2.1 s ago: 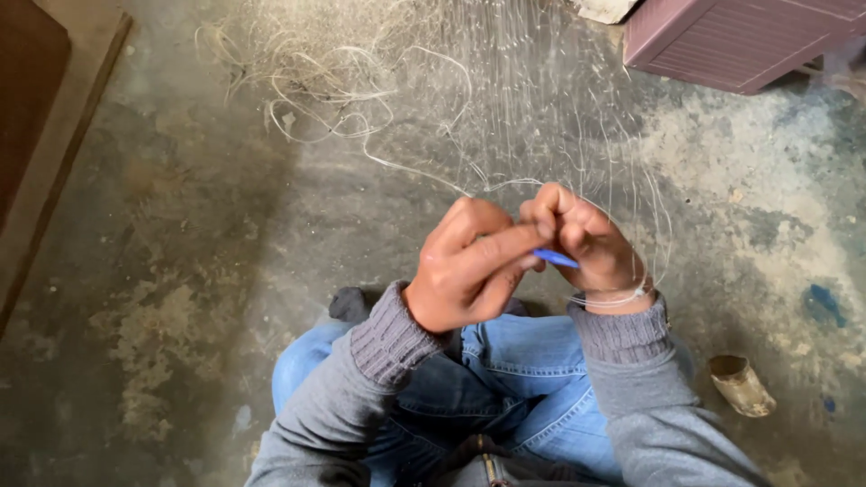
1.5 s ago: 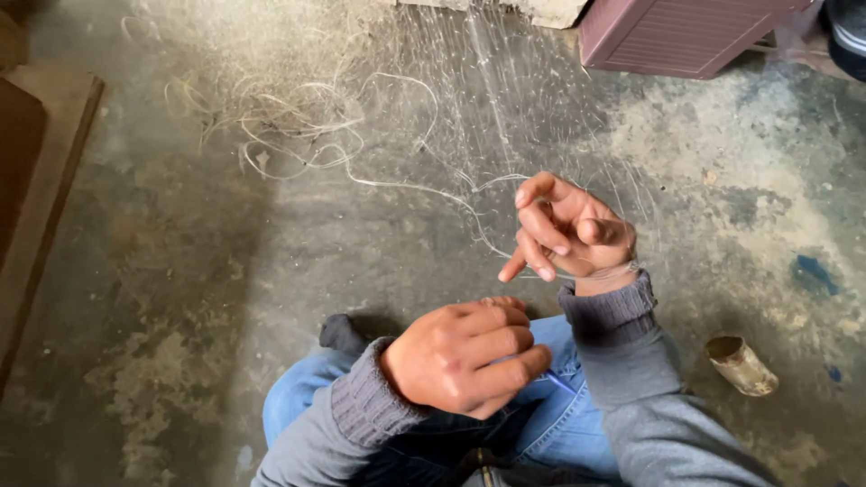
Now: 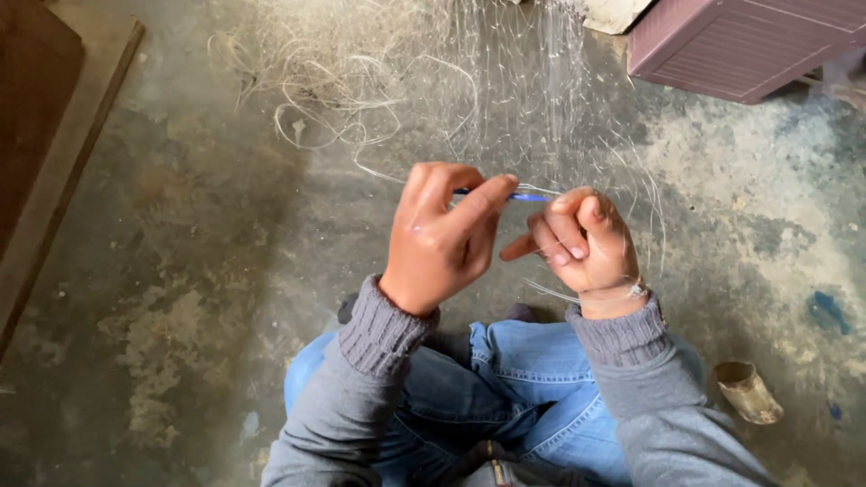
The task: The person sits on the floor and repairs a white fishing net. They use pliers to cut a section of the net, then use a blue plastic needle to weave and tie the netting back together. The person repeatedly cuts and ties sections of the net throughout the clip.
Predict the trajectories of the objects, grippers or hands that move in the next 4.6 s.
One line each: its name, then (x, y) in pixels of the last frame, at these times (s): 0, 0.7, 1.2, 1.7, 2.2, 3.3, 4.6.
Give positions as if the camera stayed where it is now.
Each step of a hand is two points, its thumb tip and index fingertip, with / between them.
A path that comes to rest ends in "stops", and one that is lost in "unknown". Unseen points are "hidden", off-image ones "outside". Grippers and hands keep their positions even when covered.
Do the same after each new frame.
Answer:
blue plastic netting needle: (503, 195) (436, 395) (608, 392) (585, 397) (596, 343) (360, 259) (568, 353)
white fishing net: (525, 115) (538, 118) (550, 120) (551, 121) (544, 119) (527, 115) (541, 124)
left hand: (489, 197)/(511, 182) (431, 375)/(454, 355) (570, 375)/(596, 374) (559, 382)/(551, 387) (554, 338)/(579, 319) (378, 254)/(386, 257) (557, 350)/(570, 336)
right hand: (594, 204)/(558, 205) (564, 226)/(556, 205) (570, 233)/(575, 215) (588, 222)/(611, 206) (579, 203)/(556, 199) (566, 210)/(549, 202) (568, 248)/(590, 200)

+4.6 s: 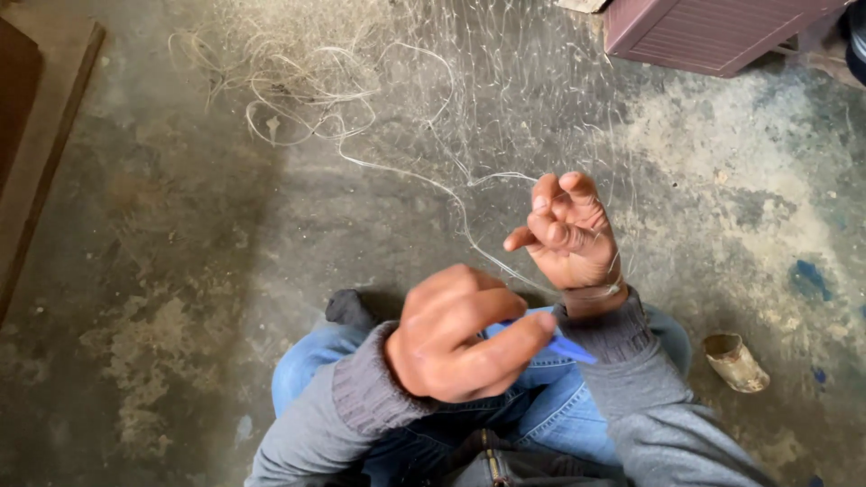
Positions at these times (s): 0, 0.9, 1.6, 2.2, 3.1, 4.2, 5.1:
blue plastic netting needle: (548, 340) (488, 182) (503, 240) (489, 187) (516, 225) (515, 270) (502, 352)
left hand: (537, 337)/(549, 323) (471, 183)/(475, 173) (478, 233)/(491, 230) (471, 192)/(472, 181) (498, 218)/(506, 214) (513, 285)/(533, 279) (466, 331)/(505, 315)
right hand: (549, 231)/(568, 181) (563, 208)/(543, 200) (534, 231)/(565, 192) (572, 201)/(555, 192) (568, 208)/(546, 205) (543, 233)/(544, 190) (527, 229)/(529, 214)

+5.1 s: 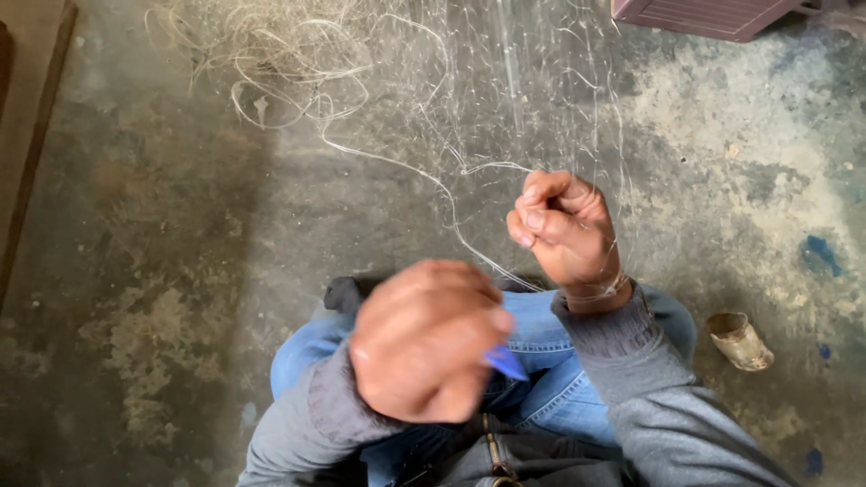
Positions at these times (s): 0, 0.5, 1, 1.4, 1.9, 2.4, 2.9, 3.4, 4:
blue plastic netting needle: (502, 361) (573, 350) (505, 206) (555, 290) (601, 387) (528, 239) (549, 263) (571, 330) (516, 347)
white fishing net: (517, 92) (518, 95) (518, 95) (510, 94) (536, 90) (533, 98) (511, 105) (500, 95) (497, 82)
left hand: (464, 339)/(505, 322) (534, 355)/(580, 320) (487, 204)/(488, 192) (551, 307)/(569, 310) (555, 395)/(587, 372) (512, 245)/(520, 235) (529, 270)/(534, 243) (579, 361)/(588, 359) (489, 352)/(506, 323)
right hand: (529, 217)/(532, 201) (540, 204)/(531, 207) (551, 202)/(535, 227) (543, 208)/(532, 224) (672, 281)/(611, 230) (626, 263)/(569, 232) (591, 237)/(527, 253) (515, 225)/(512, 204) (500, 226)/(502, 197)

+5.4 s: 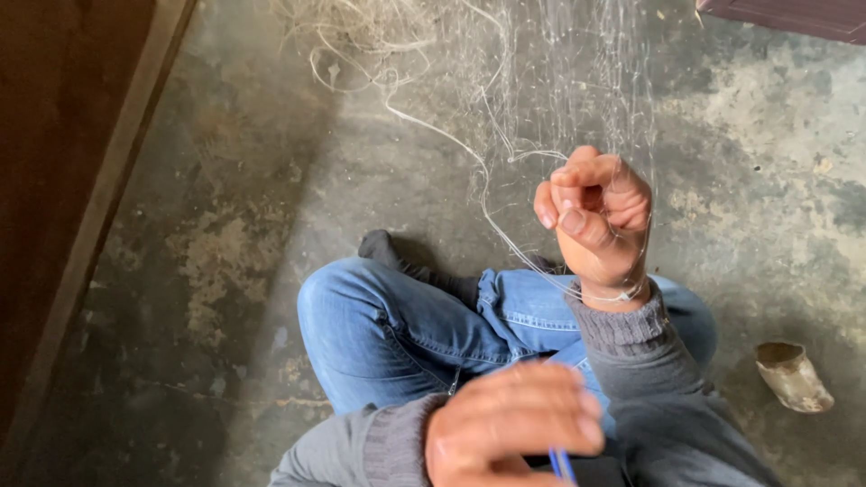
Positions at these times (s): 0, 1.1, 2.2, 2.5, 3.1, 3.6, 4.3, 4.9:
blue plastic netting needle: (560, 463) (554, 407) stops
small metal clippers: hidden hidden (522, 219) (539, 237) (485, 206) (466, 200) (445, 174) (465, 151)
white fishing net: (562, 84) (550, 48) (541, 53) (543, 53) (554, 46) (565, 49) (562, 45) (529, 42)
left hand: (576, 485)/(588, 432) (466, 339)/(478, 317) (514, 220)/(512, 223) (535, 257)/(539, 238) (481, 229)/(482, 224) (466, 212)/(465, 213) (469, 202)/(403, 127) (486, 168)/(448, 129)
right hand: (565, 215)/(567, 183) (564, 135)/(561, 127) (551, 141)/(547, 130) (538, 151)/(535, 140) (568, 172)/(547, 133) (692, 154)/(577, 127) (620, 189)/(539, 145) (581, 154)/(515, 131)

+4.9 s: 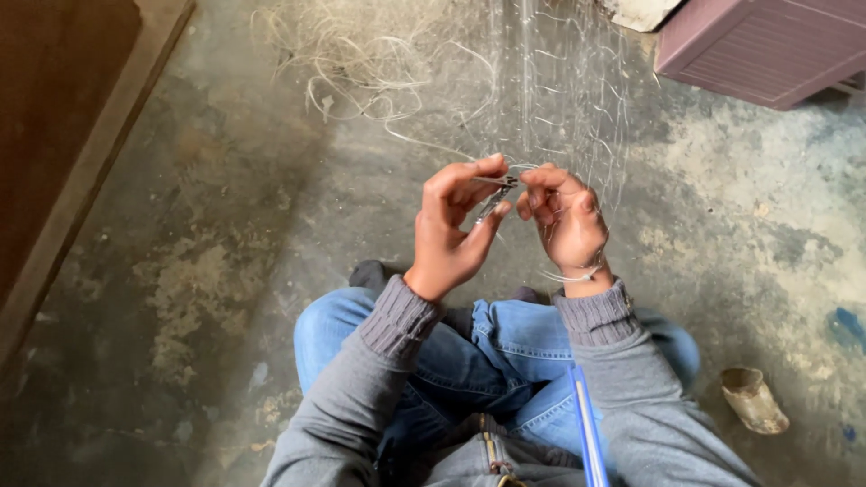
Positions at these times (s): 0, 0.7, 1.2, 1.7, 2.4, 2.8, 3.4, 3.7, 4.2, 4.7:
blue plastic netting needle: (589, 427) (589, 427) (589, 427) (589, 427) (589, 427) (521, 434) (273, 244) (264, 248) stops
small metal clippers: (495, 191) (485, 193) (473, 194) (433, 318) (392, 445) stops
white fishing net: (541, 95) (531, 94) (527, 96) (547, 92) (521, 112) (543, 116) (462, 109) (438, 114) (435, 114) (447, 102)
left hand: (506, 206)/(475, 169) (497, 207)/(465, 175) (482, 201)/(450, 178) (391, 328)/(378, 277) (419, 451)/(403, 402) (531, 432)/(531, 419) (276, 243)/(283, 246) (265, 243)/(271, 243) (262, 240)/(267, 241) (261, 235)/(271, 235)
right hand: (589, 195)/(523, 171) (573, 195)/(517, 176) (556, 205)/(510, 185) (603, 171)/(550, 155) (619, 168)/(601, 155) (601, 183)/(595, 171) (569, 180)/(587, 149) (670, 179)/(612, 157) (728, 187)/(690, 154) (718, 189)/(666, 156)

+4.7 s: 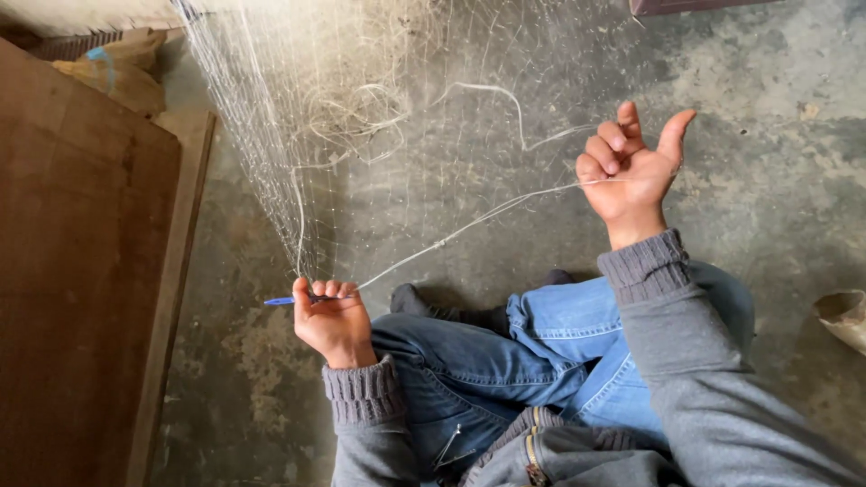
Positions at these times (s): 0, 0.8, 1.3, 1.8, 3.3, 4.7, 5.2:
blue plastic netting needle: (303, 299) (334, 280) (507, 247) (436, 276) (410, 300) (464, 395) outside
small metal clippers: (448, 445) (448, 445) hidden hidden hidden (531, 430) (435, 48)
white fishing net: (406, 129) (440, 119) (461, 105) (451, 116) (338, 178) (488, 70) (490, 45)
left hand: (296, 287)/(304, 284) (332, 272)/(341, 264) (520, 239)/(539, 233) (451, 276)/(485, 272) (390, 312)/(393, 311) (501, 401)/(507, 392) outside
right hand: (693, 118)/(627, 105) (652, 133)/(559, 128) (641, 145)/(561, 168) (659, 138)/(603, 135) (430, 26)/(369, 13) outside outside

